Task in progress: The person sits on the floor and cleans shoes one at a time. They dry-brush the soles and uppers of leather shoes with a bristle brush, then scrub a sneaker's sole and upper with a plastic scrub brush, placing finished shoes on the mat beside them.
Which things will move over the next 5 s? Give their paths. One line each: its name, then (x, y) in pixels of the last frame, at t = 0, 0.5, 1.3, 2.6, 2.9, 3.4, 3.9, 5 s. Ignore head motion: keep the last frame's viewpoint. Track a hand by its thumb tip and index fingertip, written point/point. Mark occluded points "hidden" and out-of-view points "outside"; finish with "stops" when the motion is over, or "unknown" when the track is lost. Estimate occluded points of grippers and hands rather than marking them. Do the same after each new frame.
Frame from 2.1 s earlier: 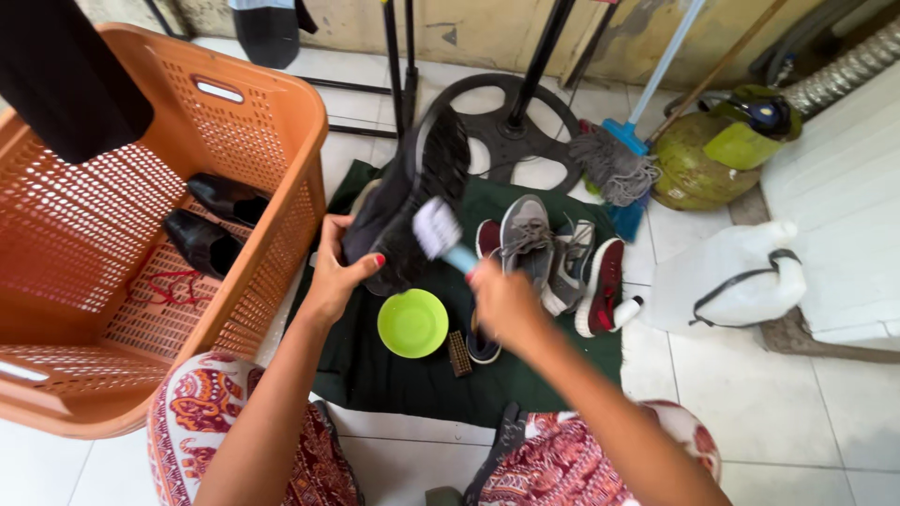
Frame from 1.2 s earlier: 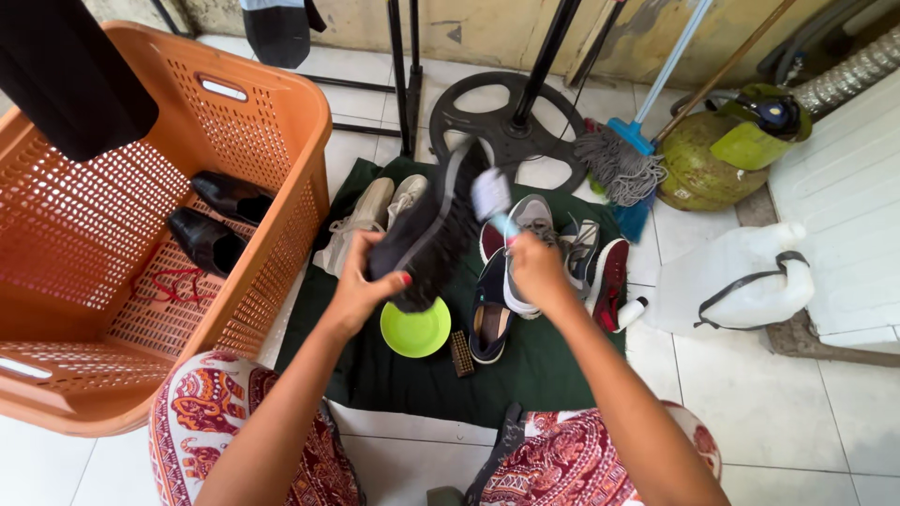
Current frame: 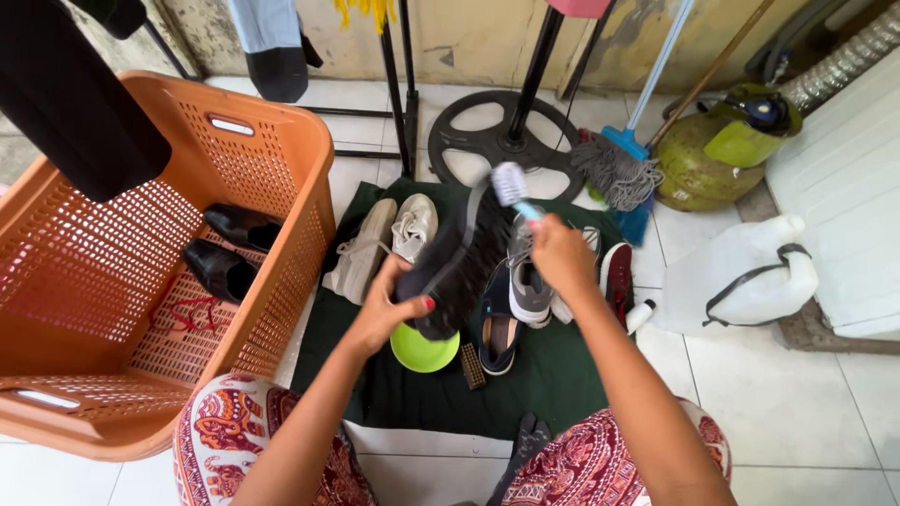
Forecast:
black sneaker: (457, 257) (477, 271) (415, 217) (367, 208) (417, 213) (432, 236) (427, 226) (447, 219)
scrub brush with light blue handle: (517, 197) (533, 190) (439, 280) (420, 300) (465, 244) (479, 232) (476, 233) (558, 166)
left hand: (428, 304)/(413, 275) (436, 309)/(427, 284) (388, 270)/(373, 257) (353, 253)/(341, 250) (397, 274)/(379, 254) (413, 292)/(389, 259) (410, 300)/(387, 260) (389, 284)/(382, 227)
right hand: (538, 230)/(543, 233) (537, 225)/(541, 232) (471, 304)/(482, 301) (455, 321)/(468, 316) (490, 272)/(497, 278) (502, 264)/(501, 273) (495, 268)/(495, 274) (572, 209)/(564, 214)

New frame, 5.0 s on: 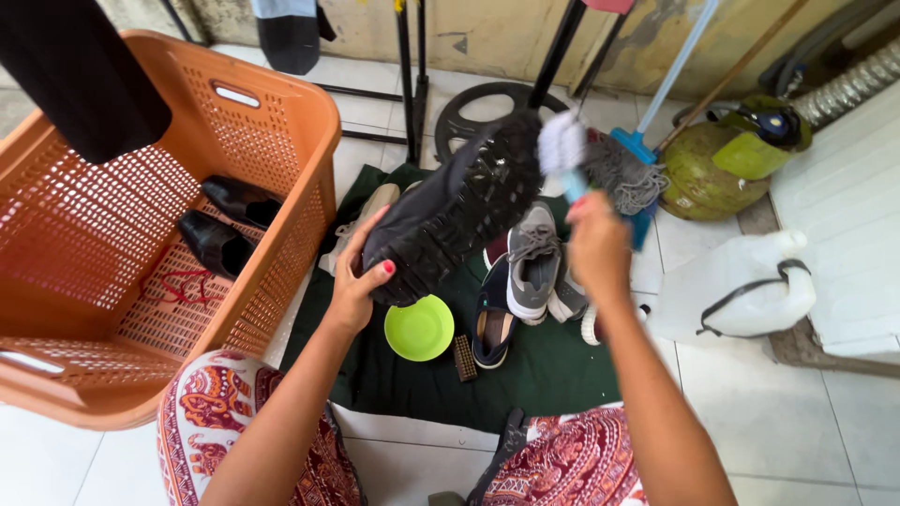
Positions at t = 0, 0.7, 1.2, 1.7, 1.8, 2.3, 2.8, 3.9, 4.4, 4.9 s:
black sneaker: (453, 208) (425, 203) (424, 207) (431, 211) (458, 234) (471, 249) (479, 251) (432, 242) (442, 235) (446, 233)
scrub brush with light blue handle: (568, 163) (451, 251) (456, 244) (465, 227) (534, 178) (561, 179) (565, 171) (497, 216) (509, 205) (526, 193)
left hand: (390, 269)/(385, 211) (383, 259)/(373, 212) (389, 262)/(377, 216) (400, 275)/(385, 224) (422, 291)/(409, 235) (428, 301)/(417, 247) (431, 298)/(425, 247) (412, 277)/(399, 240) (413, 277)/(401, 235) (417, 280)/(406, 232)
right hand: (579, 208)/(570, 212) (480, 280)/(490, 280) (497, 277)/(502, 275) (497, 267)/(498, 267) (548, 224)/(544, 228) (566, 219)/(565, 223) (572, 210)/(571, 215) (510, 245)/(516, 254) (523, 239)/(523, 246) (538, 230)/(535, 234)

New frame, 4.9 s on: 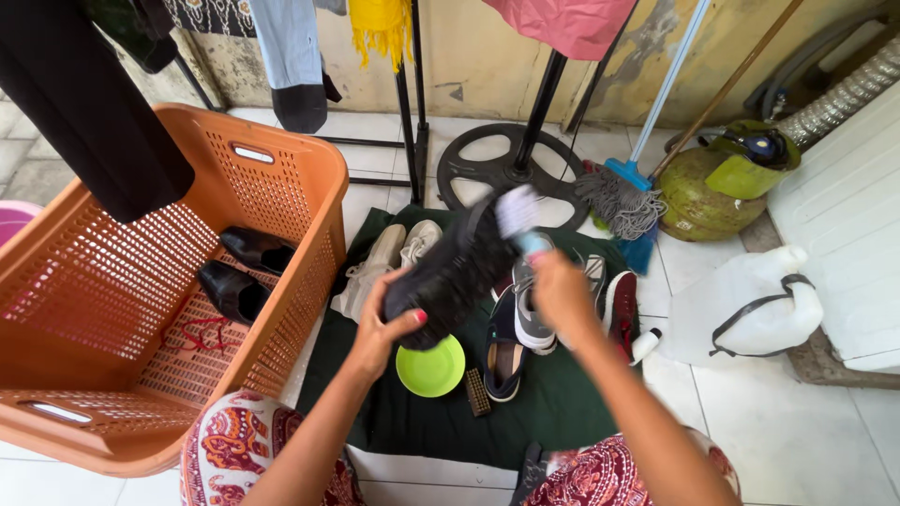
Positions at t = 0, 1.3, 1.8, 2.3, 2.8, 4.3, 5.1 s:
black sneaker: (450, 270) (436, 232) (416, 224) (412, 227) (425, 237) (463, 272) (430, 260)
scrub brush with light blue handle: (525, 228) (467, 268) (440, 287) (460, 268) (479, 261) (538, 213) (468, 265)
left hand: (424, 317)/(412, 271) (397, 306)/(385, 255) (381, 295)/(363, 254) (381, 294)/(369, 263) (395, 298)/(382, 265) (420, 326)/(411, 276) (400, 317)/(386, 267)
right hand: (539, 262)/(537, 266) (503, 295)/(514, 290) (470, 309)/(489, 306) (487, 300)/(504, 301) (502, 289)/(517, 292) (552, 250)/(556, 261) (501, 293)/(500, 296)

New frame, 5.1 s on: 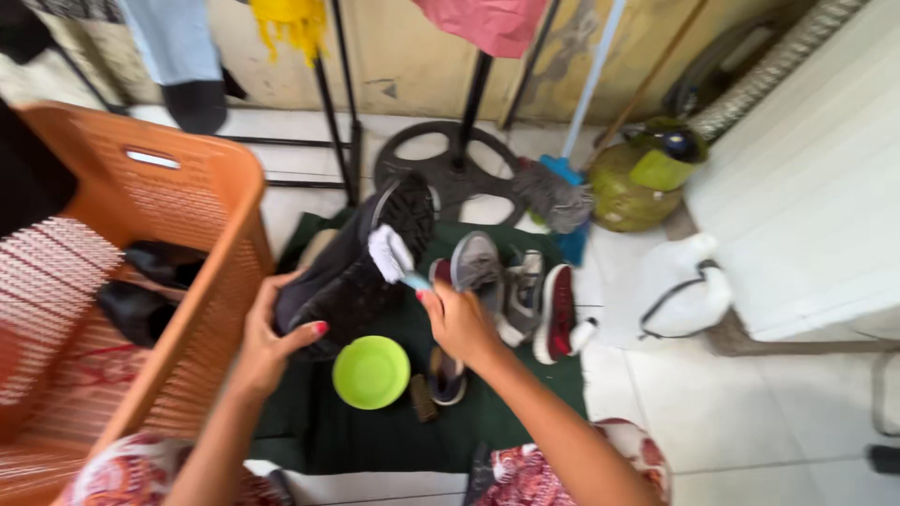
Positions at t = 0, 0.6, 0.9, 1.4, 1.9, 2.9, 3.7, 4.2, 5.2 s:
black sneaker: (359, 264) (385, 271) (368, 258) (370, 271) (371, 255) (357, 245) (356, 240) (359, 245) (353, 238)
scrub brush with light blue handle: (402, 267) (478, 213) (392, 290) (411, 267) (414, 261) (422, 253) (359, 308) (356, 303) (434, 230)
left hand: (328, 328)/(310, 274) (343, 342)/(329, 288) (335, 323)/(314, 280) (341, 340)/(322, 288) (355, 336)/(324, 278) (333, 320)/(310, 270) (325, 308)/(310, 266) (312, 291)/(317, 278) (324, 309)/(309, 264)
right hand: (437, 293)/(437, 297) (485, 246)/(489, 260) (429, 313)/(434, 311) (437, 292)/(446, 298) (444, 287)/(446, 289) (451, 284)/(452, 289) (393, 333)/(412, 331) (385, 336)/(396, 341) (458, 272)/(462, 268)

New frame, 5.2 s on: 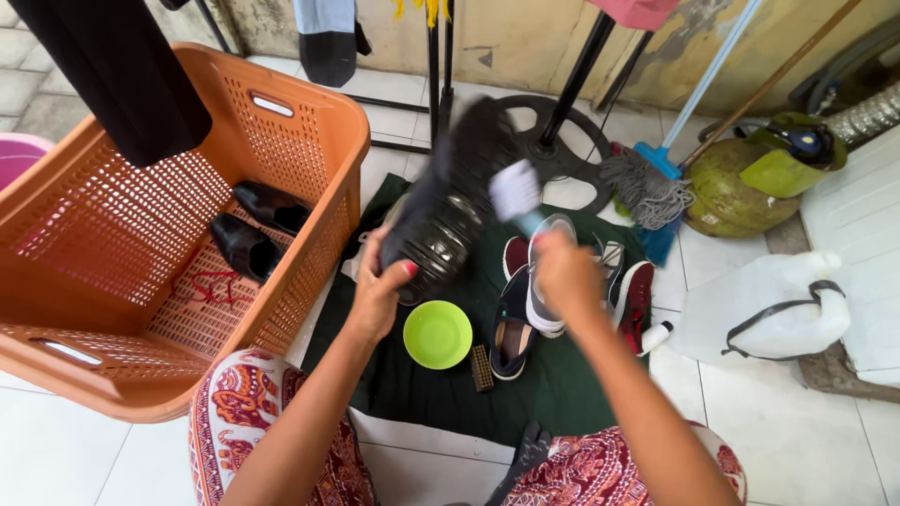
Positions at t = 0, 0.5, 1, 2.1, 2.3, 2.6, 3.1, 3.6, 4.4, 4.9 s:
black sneaker: (447, 204) (467, 221) (473, 241) (489, 243) (445, 202) (479, 222) (478, 231) (480, 242) (442, 199) (472, 222)
scrub brush with light blue handle: (523, 207) (541, 204) (544, 200) (566, 194) (478, 264) (563, 193) (546, 202) (492, 249) (505, 227) (556, 199)
left hand: (413, 268)/(401, 224) (432, 284)/(419, 232) (443, 292)/(435, 242) (457, 308)/(445, 247) (436, 281)/(409, 221) (452, 295)/(438, 234) (451, 283)/(441, 232) (455, 291)/(441, 240) (414, 255)/(399, 223) (438, 285)/(426, 232)
right hand: (542, 252)/(545, 249) (556, 248)/(552, 247) (559, 236)/(554, 243) (573, 228)/(569, 238) (498, 292)/(502, 300) (571, 232)/(568, 236) (554, 240)/(553, 243) (512, 274)/(516, 278) (530, 259)/(531, 260) (573, 233)/(580, 247)

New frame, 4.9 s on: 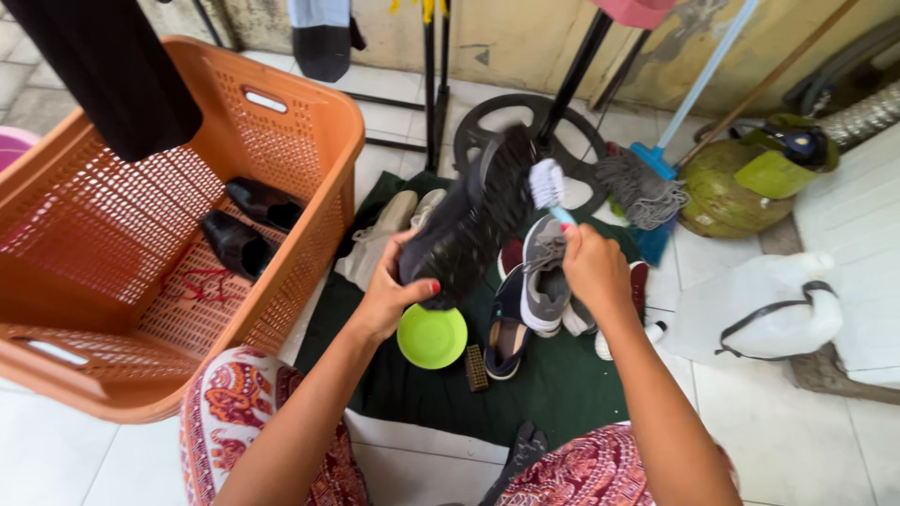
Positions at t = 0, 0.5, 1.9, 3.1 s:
black sneaker: (468, 221) (483, 232) (460, 238) (445, 218)
scrub brush with light blue handle: (553, 198) (568, 190) (501, 249) (504, 223)
left hand: (434, 284)/(422, 231) (443, 303)/(436, 244) (448, 297)/(422, 241) (455, 309)/(455, 253)
right hand: (570, 232)/(576, 247) (575, 228)/(574, 238) (510, 288)/(506, 288) (519, 245)/(527, 249)

